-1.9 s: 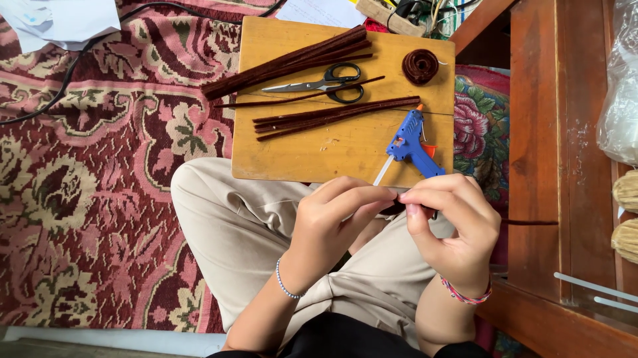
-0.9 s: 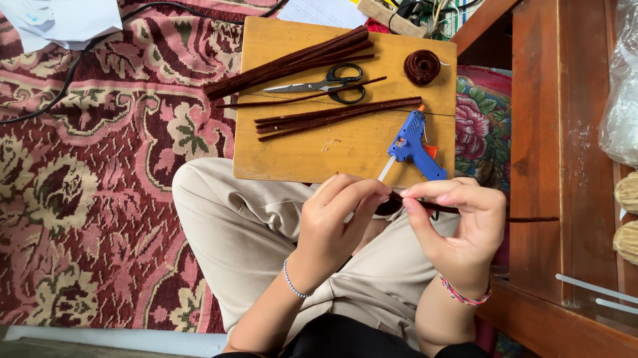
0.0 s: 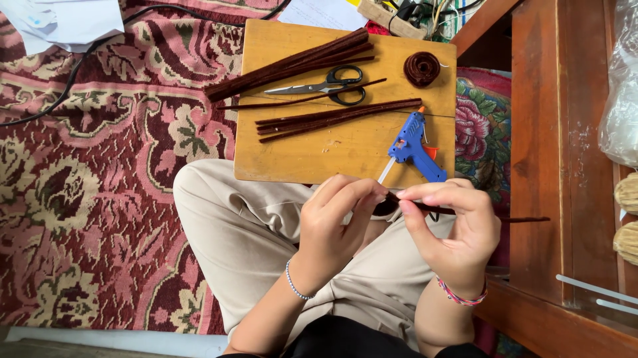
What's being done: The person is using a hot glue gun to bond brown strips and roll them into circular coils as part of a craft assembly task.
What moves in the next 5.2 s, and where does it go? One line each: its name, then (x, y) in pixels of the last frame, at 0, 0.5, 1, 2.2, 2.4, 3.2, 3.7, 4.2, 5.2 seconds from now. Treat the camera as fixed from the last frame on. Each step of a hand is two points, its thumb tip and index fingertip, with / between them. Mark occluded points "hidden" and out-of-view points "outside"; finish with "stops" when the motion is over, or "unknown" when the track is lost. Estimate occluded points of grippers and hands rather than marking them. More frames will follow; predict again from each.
brown pipe cleaner coil with loose tail: (386, 204) (384, 204) (385, 204) (385, 206) (385, 207) (382, 199) (380, 194) (375, 198) (373, 177)
left hand: (376, 186)/(383, 190) (376, 186)/(384, 189) (377, 185)/(383, 190) (375, 189)/(381, 194) (375, 189)/(381, 194) (370, 185)/(377, 184) (379, 192)/(382, 181) (377, 210)/(376, 197) (369, 183)/(359, 180)
right hand: (395, 199)/(422, 204) (397, 193)/(390, 199) (401, 191)/(390, 194) (401, 199)/(390, 203) (400, 200)/(390, 203) (389, 198)/(388, 193) (393, 190)/(404, 176) (391, 203)/(382, 179) (398, 174)/(386, 162)

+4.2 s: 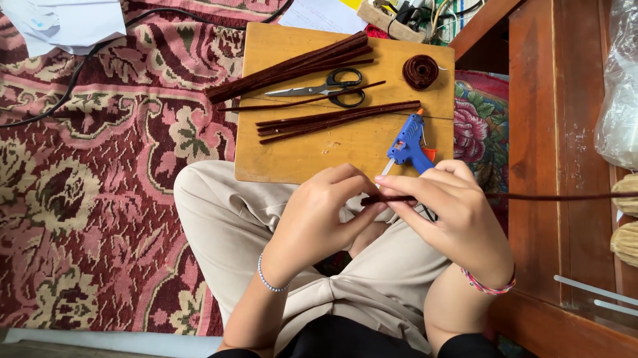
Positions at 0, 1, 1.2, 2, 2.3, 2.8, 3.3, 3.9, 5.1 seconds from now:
brown pipe cleaner coil with loose tail: (374, 200) (372, 179) (375, 179) (377, 180) (371, 181) (366, 169) (368, 159) (375, 164) (375, 169)
left hand: (376, 211)/(375, 198) (368, 185)/(359, 182) (372, 183)/(360, 188) (391, 189)/(376, 180) (370, 183)/(365, 176) (359, 163)/(357, 158) (361, 158)/(359, 153) (378, 173)/(374, 154) (358, 168)/(360, 163)
right hand: (390, 204)/(381, 181) (396, 175)/(385, 163) (397, 178)/(386, 160) (391, 173)/(380, 163) (387, 171)/(378, 167) (392, 160)/(385, 154) (387, 155)/(382, 145) (389, 157)/(387, 152) (395, 161)/(388, 154)

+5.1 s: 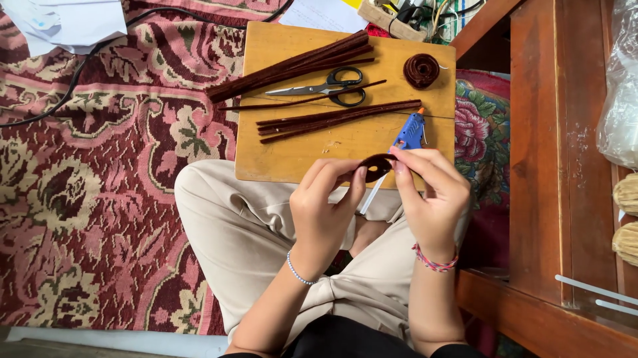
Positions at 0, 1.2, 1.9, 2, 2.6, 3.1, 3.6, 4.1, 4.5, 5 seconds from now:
brown pipe cleaner coil with loose tail: (375, 167) (367, 180) (374, 165) (374, 165) (374, 170) (374, 171) (372, 169) (373, 167) (374, 168) (371, 181)
right hand: (395, 159)/(388, 152) (383, 171)/(375, 166) (394, 159)/(394, 157) (395, 158)/(393, 155) (394, 159)/(392, 158) (397, 160)/(394, 161) (400, 166)/(389, 157) (389, 169)/(391, 154) (392, 167)/(395, 158) (385, 172)/(376, 170)

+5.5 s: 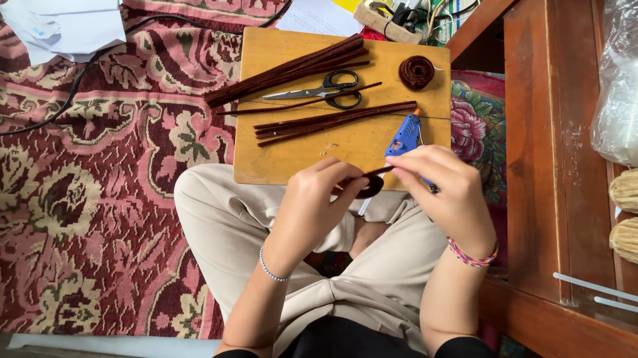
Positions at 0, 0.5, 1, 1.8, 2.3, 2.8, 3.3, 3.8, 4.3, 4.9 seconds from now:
brown pipe cleaner coil with loose tail: (367, 185) (373, 173) (375, 174) (362, 184) (374, 174) (377, 177) (373, 182) (369, 195) (359, 172) (359, 172)
left hand: (360, 182)/(361, 178) (362, 170)/(361, 167) (359, 171)/(359, 167) (353, 177)/(354, 171) (358, 168)/(359, 162) (363, 174)/(362, 168) (361, 169)/(362, 173) (368, 180)/(371, 181) (353, 153)/(361, 153) (346, 157)/(354, 154)
right hand: (395, 166)/(387, 162) (394, 162)/(391, 160) (395, 171)/(387, 161) (388, 171)/(380, 167) (394, 163)/(392, 162) (391, 167)/(390, 166) (389, 170)/(385, 169) (383, 179)/(375, 181) (388, 167)/(383, 160) (377, 176)/(372, 163)

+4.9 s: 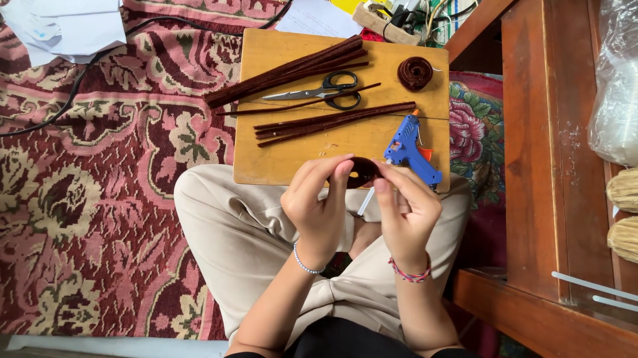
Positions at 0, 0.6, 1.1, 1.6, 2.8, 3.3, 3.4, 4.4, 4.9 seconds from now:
brown pipe cleaner coil with loose tail: (359, 172) (360, 176) (365, 188) (360, 179) (365, 184) stops
blue hot glue gun: (407, 148) (407, 148) (407, 148) (411, 151) (429, 195) (430, 196) (433, 194) (434, 199) (442, 178)
left hand: (346, 157)/(353, 154) (350, 163)/(361, 161) (366, 180)/(367, 177) (355, 164)/(362, 162) (358, 167)/(366, 170) stops
right hand: (377, 176)/(372, 164) (377, 174)/(375, 165) (385, 179)/(373, 173) (414, 177)/(428, 146) (388, 210)/(404, 194) (392, 203)/(409, 195) (394, 204)/(412, 194) (394, 207)/(418, 198) (401, 186)/(422, 177)

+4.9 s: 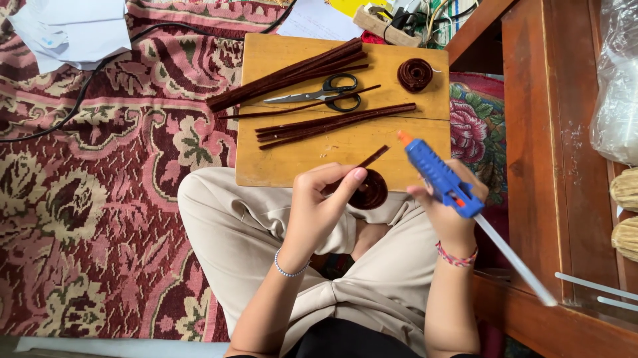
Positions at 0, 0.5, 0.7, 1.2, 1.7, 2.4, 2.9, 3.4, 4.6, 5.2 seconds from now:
brown pipe cleaner coil with loose tail: (367, 189) (348, 169) (341, 166) (355, 170) (361, 168) (370, 170) (372, 171) (371, 175) (376, 178) (392, 172)
blue hot glue gun: (443, 179) (402, 163) (392, 160) (398, 156) stops
left hand: (360, 173)/(367, 174) (337, 156)/(345, 153) (325, 154)/(334, 148) (335, 163)/(349, 160) (343, 162)/(348, 156) (355, 161)/(358, 146) (348, 160)/(354, 154) (357, 161)/(363, 152) (364, 162)/(367, 163) (351, 157)/(363, 155)
right hand: (402, 187)/(423, 178) (407, 182)/(411, 154) (405, 175)/(402, 144) (357, 180)/(365, 154) (377, 169)/(375, 154) (369, 170)/(376, 148) (372, 170)/(380, 150) (370, 174)/(378, 155) (374, 176)/(378, 161) (394, 163)/(400, 157)

